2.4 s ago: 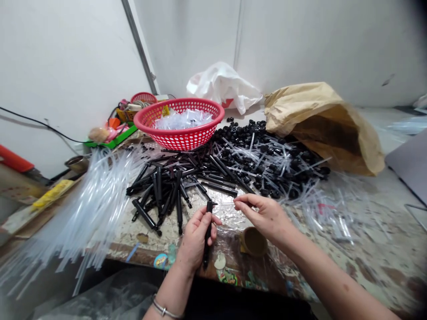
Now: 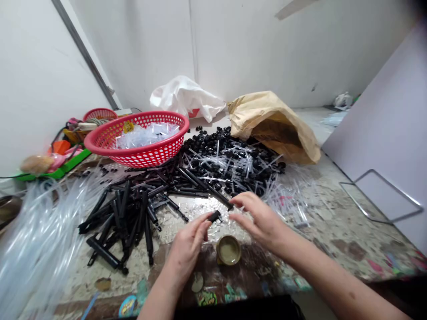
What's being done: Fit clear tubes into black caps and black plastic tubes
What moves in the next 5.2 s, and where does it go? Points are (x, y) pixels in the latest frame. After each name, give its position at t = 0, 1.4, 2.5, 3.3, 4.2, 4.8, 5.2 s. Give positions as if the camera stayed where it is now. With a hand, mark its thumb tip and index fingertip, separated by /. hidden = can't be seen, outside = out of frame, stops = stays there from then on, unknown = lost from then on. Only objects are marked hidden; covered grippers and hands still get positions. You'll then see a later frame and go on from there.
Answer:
black plastic tube: (206, 224) (185, 254) (187, 257) (131, 209) hidden hidden hidden
black plastic tube: (192, 194) (192, 194) (192, 194) (192, 194) (178, 235) (184, 249) (186, 250)
short clear tube: hidden (228, 239) (196, 231) hidden hidden hidden hidden
left hand: (209, 225)/(211, 214) (189, 237)/(187, 220) (191, 249)/(195, 232) (128, 205)/(124, 191) (180, 222)/(174, 207) (187, 232)/(186, 220) (188, 234)/(188, 221)
right hand: (234, 214)/(229, 204) (232, 236)/(234, 240) (202, 233)/(206, 245) (200, 202)/(199, 202) (245, 216)/(240, 217) (250, 209)/(248, 209) (255, 221)/(258, 224)

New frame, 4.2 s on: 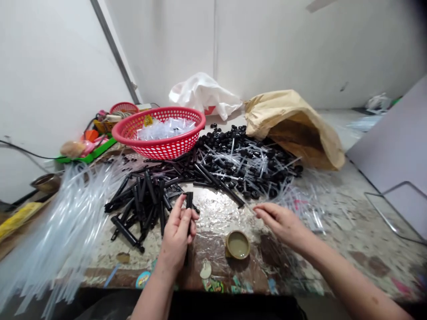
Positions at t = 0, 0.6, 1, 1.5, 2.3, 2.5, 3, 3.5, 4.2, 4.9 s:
black plastic tube: (187, 224) (192, 238) (194, 239) (197, 245) (198, 247) (198, 246) (200, 248) (201, 248) hidden hidden
short clear tube: hidden hidden (265, 220) (242, 237) (210, 214) (207, 213) (204, 216) (204, 214) hidden hidden
left hand: (194, 210)/(188, 196) (199, 221)/(198, 210) (200, 222)/(199, 211) (204, 227)/(200, 212) (199, 228)/(197, 211) (196, 227)/(197, 211) (197, 227)/(198, 212) (200, 226)/(203, 213) unknown
right hand: (256, 212)/(250, 214) (261, 207)/(258, 207) (265, 219)/(268, 223) (251, 234)/(247, 235) (217, 214)/(212, 216) (214, 213)/(210, 214) (208, 217)/(207, 222) (206, 217)/(208, 225) (278, 215)/(277, 217) (250, 191)/(247, 188)

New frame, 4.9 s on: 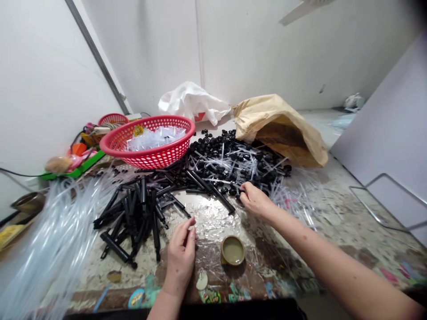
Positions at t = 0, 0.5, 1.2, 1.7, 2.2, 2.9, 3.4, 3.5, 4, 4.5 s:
black plastic tube: (199, 181) (196, 182) (191, 207) (181, 245) (197, 262) (194, 265) (187, 259) (186, 257) (185, 257) (177, 254)
short clear tube: hidden hidden hidden (233, 238) (225, 228) (211, 228) (206, 230) (204, 229) (204, 229) (193, 226)
left hand: (193, 230)/(195, 219) (194, 231)/(198, 222) (188, 212)/(186, 204) (186, 221)/(188, 215) (205, 236)/(207, 225) (203, 239)/(206, 226) (199, 237)/(201, 223) (197, 236)/(200, 223) (195, 237)/(199, 224) (187, 235)/(191, 222)
right hand: (243, 195)/(239, 192) (209, 193)/(211, 193) (200, 211)/(200, 207) (237, 232)/(238, 236) (233, 229)/(230, 231) (219, 231)/(217, 237) (212, 233)/(210, 242) (211, 232)/(209, 241) (211, 230)/(209, 237) (198, 226)/(197, 233)

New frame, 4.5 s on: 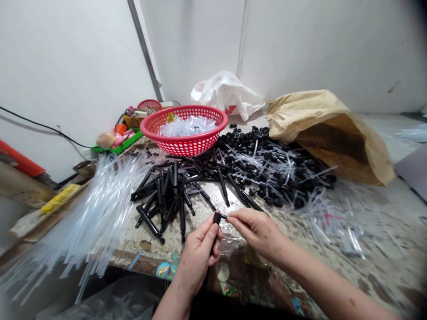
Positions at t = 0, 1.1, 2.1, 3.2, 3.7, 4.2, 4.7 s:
black plastic tube: (223, 188) (218, 210) (214, 231) (217, 240) stops
short clear tube: hidden hidden (296, 213) (248, 217) (230, 206) (228, 211) (225, 212)
left hand: (219, 224)/(221, 212) (227, 196)/(223, 189) (225, 219)/(221, 207) (225, 223)/(225, 209) (217, 219)/(218, 208) (218, 220)/(220, 209) (222, 221)/(224, 211)
right hand: (231, 217)/(226, 224) (262, 212)/(255, 213) (300, 214)/(300, 216) (257, 220)/(252, 222) (237, 208)/(232, 209) (233, 210)/(229, 212) (229, 214)/(232, 223)

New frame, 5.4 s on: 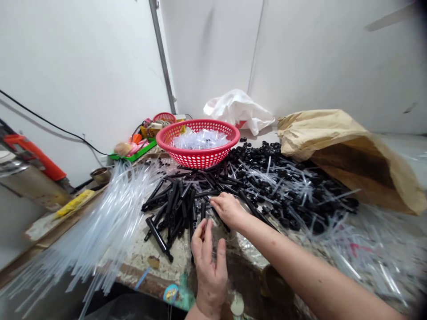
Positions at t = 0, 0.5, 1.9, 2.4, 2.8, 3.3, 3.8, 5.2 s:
black plastic tube: (203, 222) (203, 239) stops
black plastic tube: hidden hidden (244, 210) (264, 222) (253, 259) (239, 257) (238, 266) (232, 266)
short clear tube: hidden hidden hidden hidden hidden hidden (339, 244) (253, 233)
left hand: (218, 243)/(210, 221) (233, 247)/(238, 235) (192, 223)/(172, 208) (191, 213)/(174, 199) (251, 245)/(235, 219) (248, 245)/(241, 233) (247, 248)/(245, 235) (236, 243)/(238, 232)
right hand: (214, 199)/(214, 203) (224, 185)/(224, 188) (246, 217)/(245, 213) (263, 221)/(261, 227) (260, 267)/(254, 279) (356, 260)/(350, 259) (344, 251)/(346, 258) (261, 235)/(255, 238)

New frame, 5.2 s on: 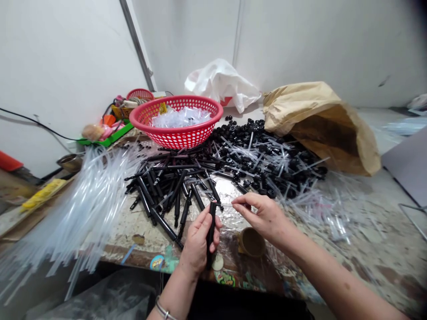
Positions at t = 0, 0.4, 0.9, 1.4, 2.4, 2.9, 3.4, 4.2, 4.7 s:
black plastic tube: (210, 235) (212, 235) (213, 234) (186, 212) hidden hidden hidden hidden hidden
black plastic tube: hidden hidden hidden (219, 173) (221, 211) (216, 229) (218, 234) (215, 235) (213, 234)
short clear tube: hidden hidden hidden hidden hidden (298, 206) (259, 225) (231, 208) (225, 207)
left hand: (213, 214)/(217, 205) (216, 216)/(220, 206) (217, 217)/(222, 207) (186, 198)/(180, 187) (221, 193)/(220, 189) (222, 210)/(221, 212) (223, 214)/(223, 209) (221, 214)/(219, 202) (219, 213)/(217, 202)
right hand: (236, 205)/(231, 208) (229, 209)/(227, 214) (226, 210)/(229, 220) (227, 177)/(225, 179) (272, 211)/(269, 225) (303, 208)/(300, 211) (273, 229)/(261, 228) (239, 207)/(236, 213) (232, 207)/(232, 216)

